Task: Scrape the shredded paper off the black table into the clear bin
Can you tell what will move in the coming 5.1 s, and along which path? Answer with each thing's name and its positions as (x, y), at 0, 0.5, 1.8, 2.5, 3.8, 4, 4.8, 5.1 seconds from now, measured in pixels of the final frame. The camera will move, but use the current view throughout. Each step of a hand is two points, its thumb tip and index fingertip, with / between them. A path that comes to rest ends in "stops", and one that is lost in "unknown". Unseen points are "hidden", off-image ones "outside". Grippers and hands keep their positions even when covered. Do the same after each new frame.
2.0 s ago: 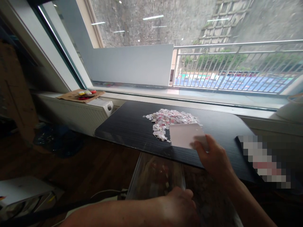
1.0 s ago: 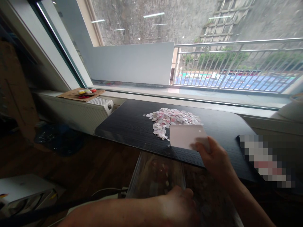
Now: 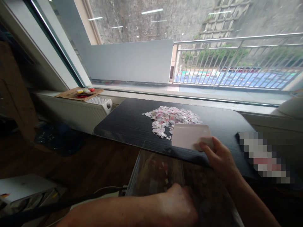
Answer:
white plastic scraper: (191, 137) (190, 143) (181, 135) (195, 145) (198, 150) (198, 149) (218, 140) (206, 143)
clear plastic bin: (156, 182) (157, 182) (131, 177) (132, 179) (132, 179) (132, 180) (155, 181) (159, 182)
left hand: (185, 219)/(181, 220) (185, 219)/(182, 220) (155, 207)/(151, 208) (154, 206)/(152, 208) (154, 206)/(152, 208) (153, 208)/(152, 208) (181, 220)/(176, 221) (184, 225)/(182, 223)
right hand: (200, 143)/(200, 144) (199, 147)/(197, 146) (192, 140)/(188, 138) (206, 151)/(203, 149) (205, 157)/(204, 155) (205, 156)/(204, 155) (225, 148)/(226, 148) (215, 148)/(215, 149)

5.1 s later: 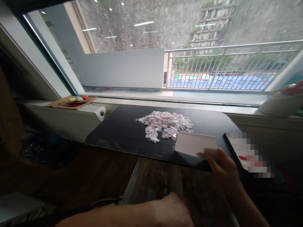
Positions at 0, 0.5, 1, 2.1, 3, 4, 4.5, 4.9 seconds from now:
white plastic scraper: (196, 145) (198, 145) (194, 152) (199, 139) (199, 148) (191, 151) (192, 154) (171, 133)
clear plastic bin: (154, 189) (154, 190) (155, 190) (154, 190) (154, 190) (155, 190) (155, 190) (134, 185)
left hand: outside outside outside outside outside outside outside (160, 217)/(154, 218)
right hand: (204, 150)/(204, 150) (205, 153)/(206, 153) (201, 158)/(202, 159) (205, 147)/(207, 147) (204, 158)/(206, 159) (196, 160)/(197, 160) (200, 160)/(201, 161) (180, 139)/(180, 138)

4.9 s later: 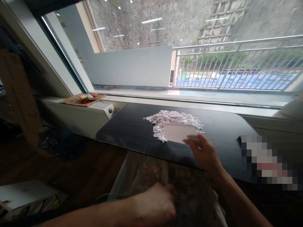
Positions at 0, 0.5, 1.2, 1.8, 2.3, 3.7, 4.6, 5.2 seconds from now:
white plastic scraper: (180, 133) (197, 141) (211, 157) (203, 133) (200, 132) (199, 135) (197, 134) (202, 143)
clear plastic bin: (142, 183) (139, 184) (137, 185) (140, 184) (141, 184) (142, 184) (158, 187) (163, 189)
left hand: (167, 217)/(162, 218) (162, 214)/(159, 216) (162, 215)/(158, 217) (168, 215)/(163, 218) (169, 215)/(164, 216) (170, 216)/(165, 218) outside outside
right hand: (190, 139)/(190, 139) (206, 149)/(206, 149) (221, 164)/(220, 163) (209, 140)/(208, 141) (205, 138)/(204, 139) (206, 141)/(206, 143) (203, 142)/(202, 141) (209, 151)/(209, 151)

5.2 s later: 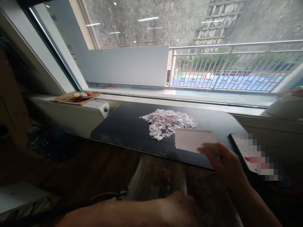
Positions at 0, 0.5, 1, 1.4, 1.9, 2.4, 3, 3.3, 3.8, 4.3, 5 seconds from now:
white plastic scraper: (196, 141) (192, 146) (200, 138) (191, 147) (190, 146) (201, 140) (195, 142) (196, 144) (196, 147) (186, 147) (206, 128)
clear plastic bin: (158, 186) (158, 186) (158, 186) (158, 186) (158, 186) (158, 186) (158, 186) (158, 187) (158, 187) (150, 184) (138, 181)
right hand: (202, 148)/(201, 148) (199, 152)/(199, 152) (205, 146)/(205, 147) (199, 152)/(198, 152) (198, 152)/(197, 151) (206, 149)/(206, 149) (205, 148)/(204, 149) (205, 151)/(205, 151) (205, 153)/(203, 152) (194, 152)/(193, 151) (212, 135)/(211, 134)

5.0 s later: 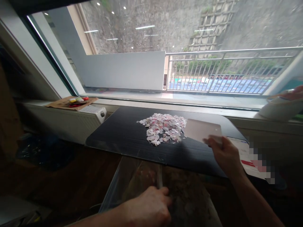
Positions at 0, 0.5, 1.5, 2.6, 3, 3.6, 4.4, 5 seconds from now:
white plastic scraper: (203, 132) (194, 131) (205, 138) (202, 139) (207, 142) (206, 143) (212, 148) (205, 153)
clear plastic bin: (135, 189) (137, 183) (137, 187) (136, 189) (136, 189) (136, 190) (149, 192) (160, 194)
left hand: (164, 225)/(155, 224) (165, 219)/(158, 216) (167, 223)/(159, 221) (164, 220)/(159, 223) (165, 224)/(159, 224) (163, 226)/(159, 226) outside outside
right hand: (209, 138)/(208, 138) (201, 137)/(199, 135) (212, 146)/(210, 145) (209, 146)/(208, 146) (213, 148)/(212, 148) (212, 148)/(211, 149) (220, 156)/(219, 156) (213, 160)/(211, 160)

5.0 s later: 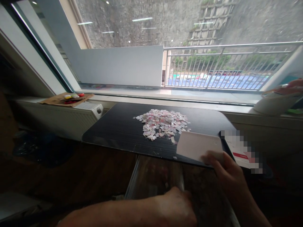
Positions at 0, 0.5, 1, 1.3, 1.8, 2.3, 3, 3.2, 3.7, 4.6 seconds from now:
white plastic scraper: (199, 147) (199, 136) (190, 138) (193, 143) (189, 145) (184, 139) (183, 143) (183, 141) (184, 140) (153, 133)
clear plastic bin: (156, 186) (155, 186) (155, 186) (154, 186) (154, 186) (154, 186) (154, 186) (154, 186) (153, 186) (136, 181)
left hand: (183, 224)/(180, 226) (182, 225)/(177, 226) (181, 224)/(177, 225) (182, 225)/(178, 225) (183, 224)/(178, 225) (182, 226)/(177, 225) (182, 225)/(177, 224) (183, 225)/(179, 224) (181, 226)/(177, 226) (161, 215)/(156, 216)
right hand: (206, 154)/(205, 154) (204, 144)/(204, 145) (198, 145)/(198, 146) (201, 148)/(200, 148) (195, 149)/(194, 149) (192, 144)/(191, 144) (191, 145)/(189, 145) (191, 144)/(189, 144) (192, 143)/(190, 144) (162, 137)/(160, 136)

